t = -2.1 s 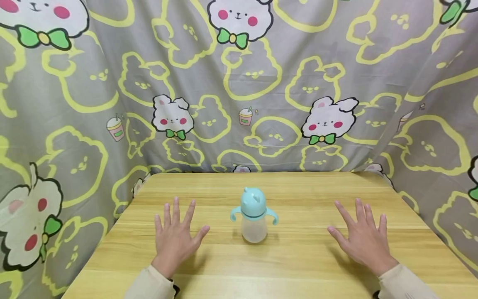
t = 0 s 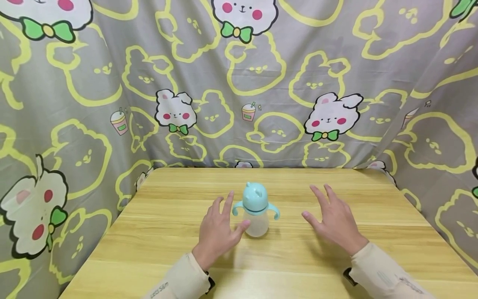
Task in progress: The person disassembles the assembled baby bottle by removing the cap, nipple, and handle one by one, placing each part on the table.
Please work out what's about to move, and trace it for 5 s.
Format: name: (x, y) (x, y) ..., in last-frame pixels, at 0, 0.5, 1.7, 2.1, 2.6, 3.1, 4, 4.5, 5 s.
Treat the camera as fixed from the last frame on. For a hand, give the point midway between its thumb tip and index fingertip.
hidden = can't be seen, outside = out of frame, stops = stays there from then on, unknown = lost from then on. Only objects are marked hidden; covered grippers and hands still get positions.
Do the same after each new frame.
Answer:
light blue bottle cap with ears: (255, 196) (255, 196) (255, 196) (255, 196) (260, 190) (266, 186) (277, 182) (282, 182) (284, 183)
clear baby bottle with blue handles: (256, 222) (256, 222) (258, 221) (258, 221) (259, 218) (262, 215) (263, 204) stops
left hand: (241, 207) (247, 211) (252, 205) (253, 202) (261, 199) (269, 195) (271, 194) stops
right hand: (309, 200) (290, 197) (265, 189) (261, 189) (256, 186) (261, 182) (274, 177) (277, 177) (280, 177)

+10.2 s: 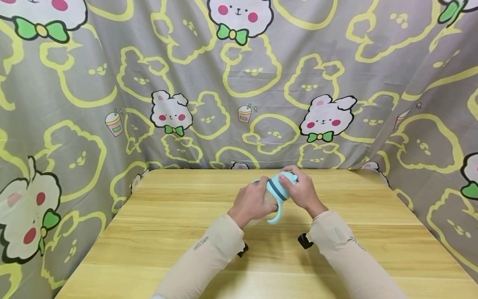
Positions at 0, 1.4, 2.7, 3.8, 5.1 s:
light blue bottle cap with ears: (287, 181) (335, 159) (322, 173) (341, 182) (351, 200)
clear baby bottle with blue handles: (267, 202) (257, 209) (261, 206) stops
left hand: (273, 195) (261, 200) (268, 196) stops
right hand: (282, 175) (330, 149) (322, 164) (341, 175) (352, 193)

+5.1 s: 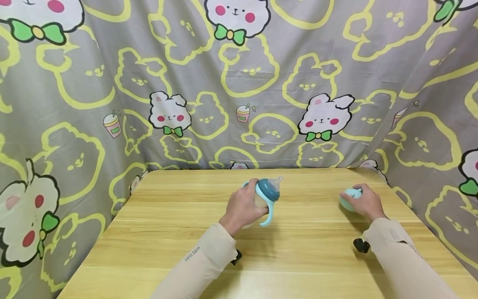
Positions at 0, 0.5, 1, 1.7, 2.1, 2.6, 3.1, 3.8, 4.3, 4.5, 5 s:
right hand: (351, 191) (351, 195) (351, 198) (353, 198) (354, 198) (355, 196) (353, 185) (335, 173) (319, 171) (312, 172) (298, 175)

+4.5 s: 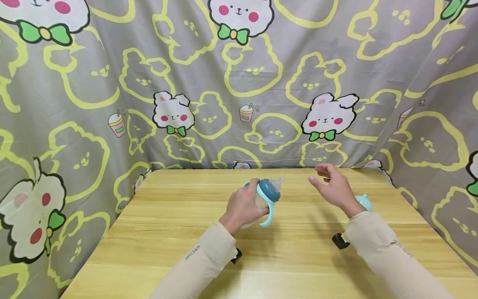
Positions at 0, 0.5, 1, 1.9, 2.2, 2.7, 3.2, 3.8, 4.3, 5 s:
right hand: (315, 172) (301, 175) (289, 179) (274, 181) (272, 186) stops

